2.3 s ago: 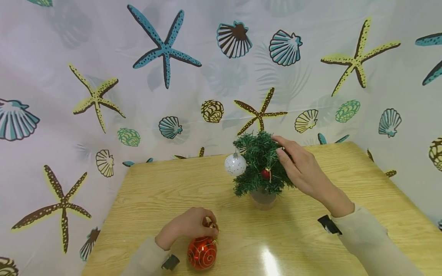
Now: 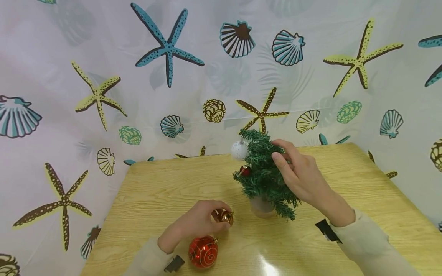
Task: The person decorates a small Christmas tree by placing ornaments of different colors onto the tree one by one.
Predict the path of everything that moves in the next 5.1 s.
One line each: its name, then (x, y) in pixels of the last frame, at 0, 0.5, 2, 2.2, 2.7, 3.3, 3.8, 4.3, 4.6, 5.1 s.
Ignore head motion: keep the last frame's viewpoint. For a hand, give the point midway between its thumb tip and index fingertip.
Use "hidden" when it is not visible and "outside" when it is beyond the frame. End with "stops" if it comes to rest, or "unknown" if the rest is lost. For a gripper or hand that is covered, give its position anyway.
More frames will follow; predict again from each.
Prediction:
shiny gold ball ornament: (223, 218) (233, 219) (244, 210) (245, 208) (253, 202) (254, 198) (253, 198) (253, 198) (256, 202) (260, 206)
left hand: (232, 215) (240, 215) (249, 207) (251, 205) (258, 199) (258, 196) (256, 197) (257, 197) (260, 200) (263, 200)
right hand: (272, 149) (271, 151) (269, 159) (269, 162) (266, 169) (264, 176) (263, 183) (262, 185) (265, 182) (268, 182)

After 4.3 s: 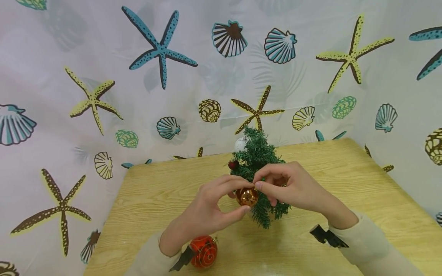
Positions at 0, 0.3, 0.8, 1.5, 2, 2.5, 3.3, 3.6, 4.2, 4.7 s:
shiny gold ball ornament: (247, 196) (251, 200) (255, 203) (260, 203) (260, 207) (262, 206) (262, 208) stops
left hand: (251, 195) (255, 198) (258, 198) (262, 194) (260, 189) (257, 182) (259, 179) (259, 182) (259, 186) (259, 187)
right hand: (257, 183) (260, 180) (262, 179) (263, 184) (263, 186) (264, 183) (269, 181) (268, 184) (263, 188) (264, 187)

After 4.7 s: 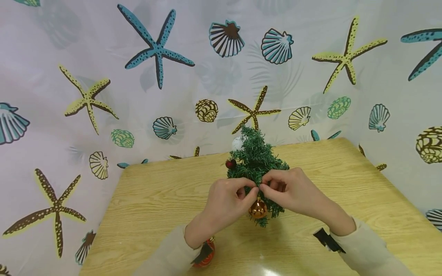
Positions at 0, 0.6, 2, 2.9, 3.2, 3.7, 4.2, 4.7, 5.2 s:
shiny gold ball ornament: (258, 209) (257, 208) (257, 208) (257, 208) (257, 208) (257, 208) (250, 206) (232, 201) (225, 198)
left hand: (257, 186) (253, 189) (226, 198) (214, 222) (210, 227) (210, 235) stops
right hand: (262, 187) (264, 170) (259, 150) stops

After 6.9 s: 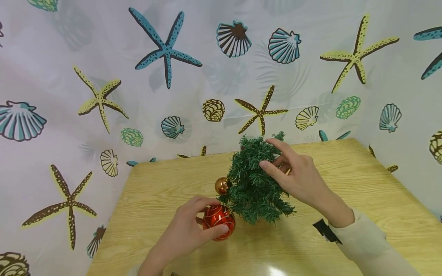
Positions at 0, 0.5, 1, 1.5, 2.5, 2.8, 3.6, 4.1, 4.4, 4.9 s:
large red ornament with gold swirls: (219, 222) (223, 218) (228, 206) (230, 200) (234, 200) (236, 202) (247, 211) (251, 212) stops
left hand: (226, 212) (229, 207) (234, 194) (235, 189) (239, 190) (241, 192) (248, 200) (249, 196) (250, 193) (253, 193)
right hand: (264, 152) (264, 153) (256, 166) (250, 183) (249, 188) (251, 186) (252, 185) (252, 187) stops

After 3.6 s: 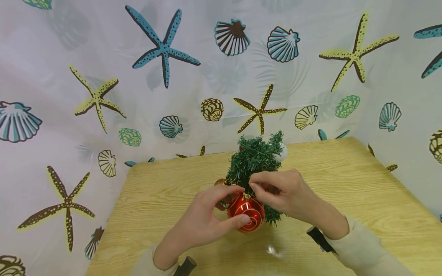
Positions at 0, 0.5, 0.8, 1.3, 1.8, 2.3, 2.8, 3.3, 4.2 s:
large red ornament with gold swirls: (246, 212) (251, 213) (250, 213) (252, 214) (256, 221) (257, 220) (258, 212) (259, 210) (257, 215)
left hand: (247, 200) (248, 197) (249, 193) (252, 194) (255, 198) (258, 193) (258, 183) (257, 179) (259, 185)
right hand: (251, 186) (251, 188) (249, 189) (252, 190) (260, 194) (266, 193) (266, 181) (267, 179) (264, 183)

